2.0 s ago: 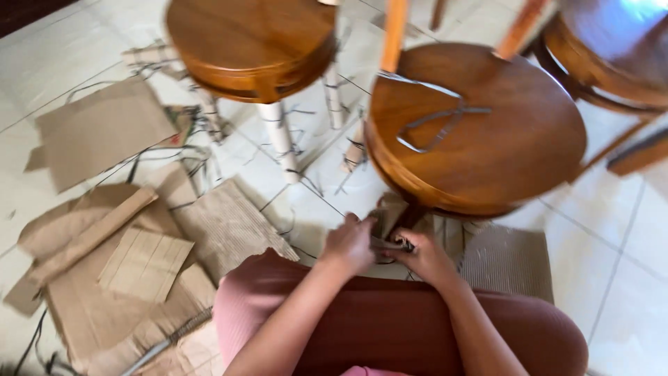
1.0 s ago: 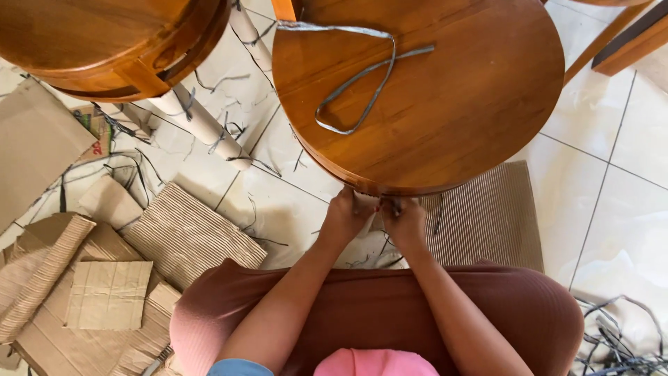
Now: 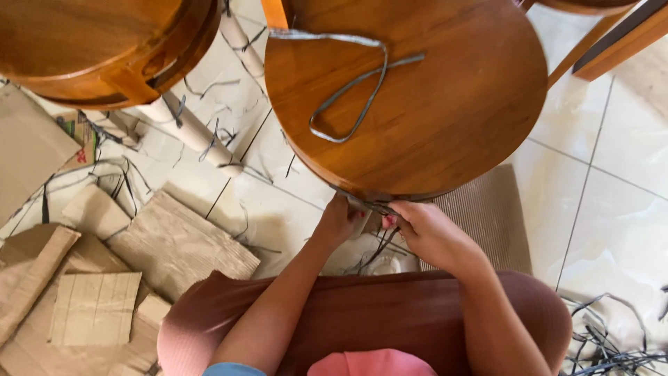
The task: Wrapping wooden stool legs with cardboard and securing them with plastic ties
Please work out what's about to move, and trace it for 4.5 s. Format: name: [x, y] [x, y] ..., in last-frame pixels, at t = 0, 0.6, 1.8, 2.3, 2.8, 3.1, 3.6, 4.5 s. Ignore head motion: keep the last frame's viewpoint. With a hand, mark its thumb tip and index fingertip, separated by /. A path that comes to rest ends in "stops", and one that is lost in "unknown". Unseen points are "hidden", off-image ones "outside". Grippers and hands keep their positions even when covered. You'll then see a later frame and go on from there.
corrugated cardboard wrap: [364, 216] [363, 222] [356, 224] [355, 208] [355, 199] stops
frayed grey plastic tie: [374, 209] [346, 106] stops
short dark plastic tie: [380, 242] hidden [338, 201] [362, 223] [363, 207] [353, 212] [352, 209] [363, 204]
left hand: [359, 215]/[351, 195] [360, 219]/[350, 198] [338, 200]/[343, 195] [358, 220]/[358, 226] [358, 211]/[367, 217] [353, 213]/[359, 215] [343, 199]/[342, 198] [356, 215]/[356, 220]
right hand: [395, 221]/[391, 221] [420, 243]/[416, 238] [355, 217]/[368, 211] [374, 229]/[371, 233] [369, 224]/[359, 226] [359, 214]/[356, 214] [366, 217]/[357, 213] [382, 197]/[384, 204]

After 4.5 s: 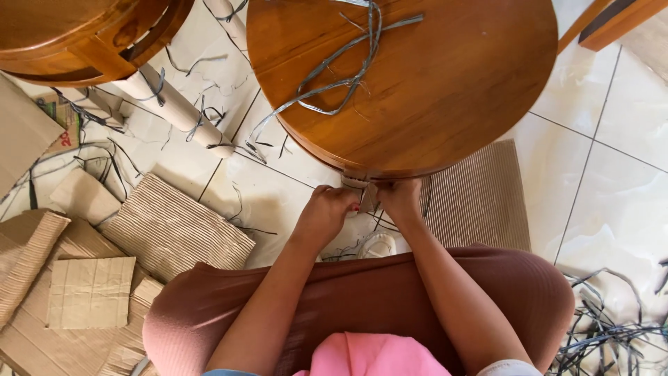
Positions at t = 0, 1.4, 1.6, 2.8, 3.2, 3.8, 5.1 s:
left hand: [356, 203]/[356, 208] [360, 196]/[362, 201] [361, 195]/[361, 202] [356, 195]/[352, 197] [355, 194]/[348, 190] [355, 198]/[345, 184] [343, 197]/[346, 199]
right hand: [383, 182]/[385, 190] [365, 211]/[375, 200] [363, 205]/[370, 194] [370, 196]/[363, 200] [369, 193]/[364, 196] [370, 193]/[361, 194] [377, 187]/[376, 187]

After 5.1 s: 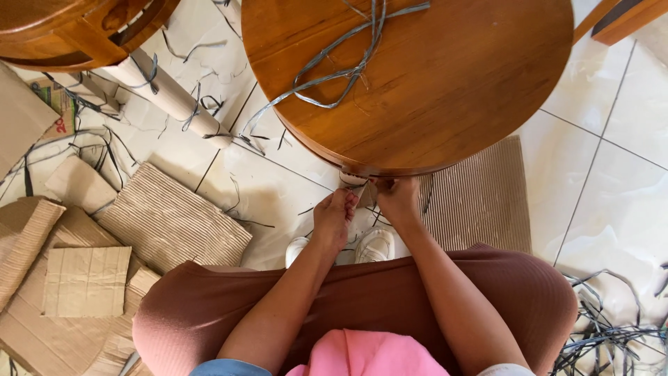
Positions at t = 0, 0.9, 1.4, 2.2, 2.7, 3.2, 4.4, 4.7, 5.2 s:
long grey plastic tie: [356, 50] [356, 50] [443, 77] [478, 71] [459, 62] stops
frayed grey plastic tie: [339, 74] [354, 90] [388, 131] [356, 226] [368, 197] [356, 199] [348, 202] [342, 209] [358, 200]
left hand: [346, 190]/[350, 193] [368, 210]/[362, 204] [369, 182]/[347, 160] [379, 251]/[394, 244] [347, 205]/[349, 193] [361, 198]/[345, 176] [343, 194]/[341, 187] [339, 197]/[339, 196] [354, 203]/[354, 198]
right hand: [382, 180]/[381, 181] [328, 168]/[349, 109] [441, 140]/[449, 146] [488, 155]/[489, 138] [400, 203]/[404, 215] [355, 208]/[364, 188] [355, 199]/[365, 197] [365, 196]/[367, 193] [355, 227]/[355, 226]

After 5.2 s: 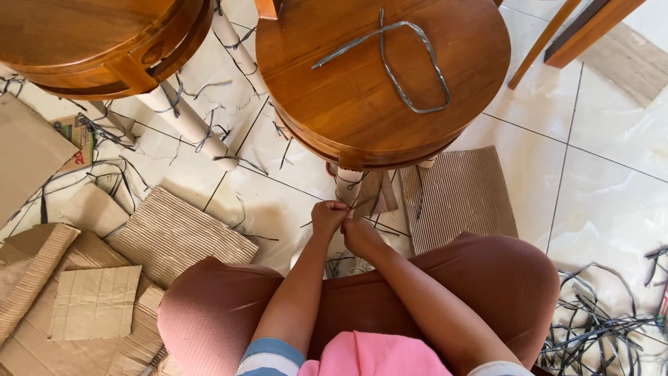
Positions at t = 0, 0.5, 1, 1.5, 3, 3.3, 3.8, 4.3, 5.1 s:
left hand: [346, 212]/[345, 207] [347, 216]/[345, 211] [346, 218]/[345, 214] [346, 212]/[343, 207] [337, 211]/[339, 209] [327, 205]/[332, 204] [314, 202]/[311, 193] [338, 206]/[330, 196] [326, 201]/[325, 202]
right hand: [347, 232]/[348, 232] [370, 197]/[373, 195] [358, 205]/[375, 186] [346, 217]/[351, 214] [354, 216]/[356, 209] [354, 217]/[356, 210] [352, 230]/[350, 226] [353, 232]/[348, 226] [351, 226]/[348, 221]

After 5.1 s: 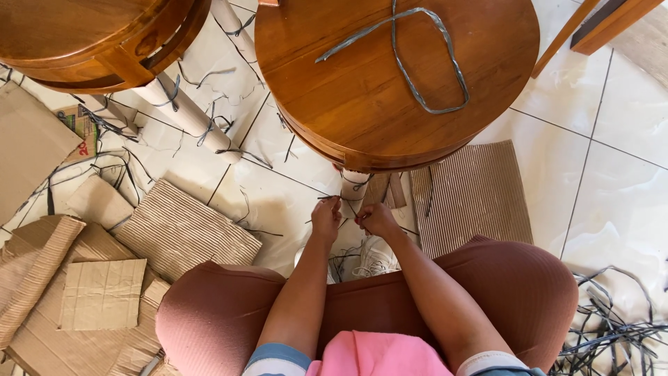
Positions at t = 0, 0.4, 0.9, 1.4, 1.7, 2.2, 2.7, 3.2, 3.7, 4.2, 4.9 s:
frayed grey plastic tie: [348, 204] [360, 206] [363, 209] [367, 208] [365, 212] [365, 206] [367, 208] [363, 210] [364, 213] [365, 208] [362, 208]
left hand: [336, 199]/[334, 199] [351, 218]/[353, 211] [356, 217]/[356, 215] [361, 210]/[362, 210] [362, 207]/[362, 207] [362, 207]/[362, 205] [365, 210]/[363, 206] [363, 211]/[358, 207] [363, 206]/[354, 207] [363, 208]/[356, 209] [361, 211]/[356, 212]
right hand: [362, 223]/[358, 218] [378, 198]/[377, 195] [378, 198]/[375, 195] [379, 198]/[382, 200] [377, 213]/[384, 204] [382, 203]/[379, 206] [377, 195]/[386, 188] [368, 203]/[365, 203] [365, 211]/[365, 211] [368, 207]/[369, 204] [366, 204]/[367, 203]

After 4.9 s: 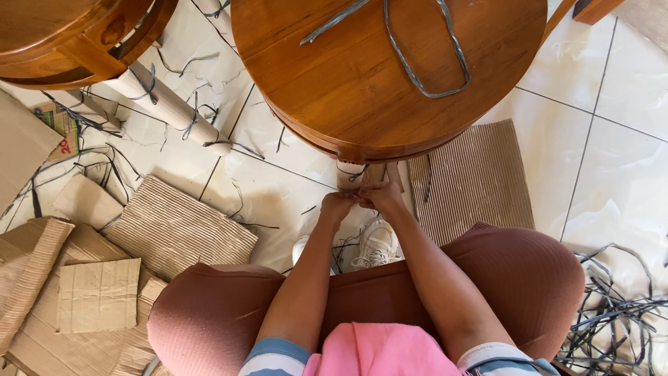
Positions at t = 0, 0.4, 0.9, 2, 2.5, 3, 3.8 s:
left hand: [355, 198]/[351, 198] [353, 196]/[350, 196] [353, 198]/[355, 195] [345, 200]/[343, 198] [346, 219]/[346, 215] [342, 221]/[345, 219] [332, 182]/[338, 176]
right hand: [360, 191]/[361, 189] [362, 194]/[362, 182] [365, 192]/[363, 181] [368, 191]/[368, 188] [383, 199]/[386, 204] [377, 182]/[377, 178] [366, 176]/[371, 166]

